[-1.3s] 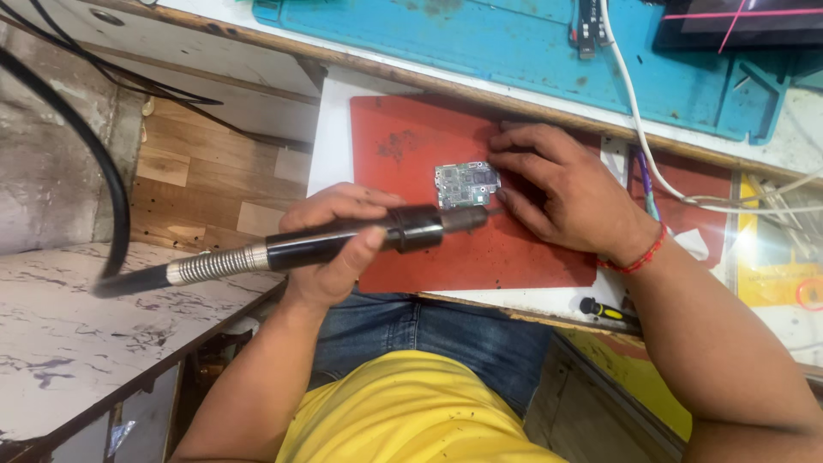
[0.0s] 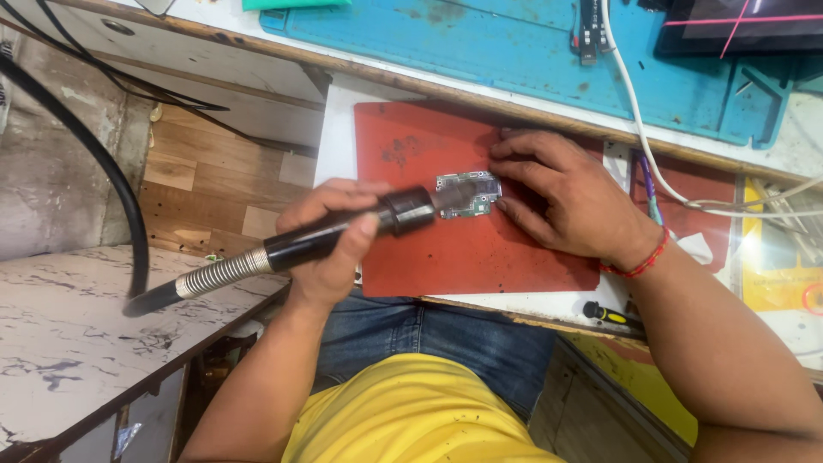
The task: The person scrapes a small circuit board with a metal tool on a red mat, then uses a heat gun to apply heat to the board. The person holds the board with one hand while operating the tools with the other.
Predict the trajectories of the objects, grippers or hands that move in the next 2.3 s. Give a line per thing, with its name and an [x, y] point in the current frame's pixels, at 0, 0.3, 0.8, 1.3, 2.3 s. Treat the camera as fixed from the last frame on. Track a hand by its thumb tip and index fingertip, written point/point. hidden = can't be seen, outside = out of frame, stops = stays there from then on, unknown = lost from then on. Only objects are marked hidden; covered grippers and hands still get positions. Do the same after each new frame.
black heat gun with hose: [345, 230] [354, 240] [356, 246] [354, 235] [338, 228]
left hand: [370, 221]/[371, 209] [387, 231]/[381, 213] [388, 237]/[384, 220] [379, 225]/[376, 211] [370, 225]/[371, 208]

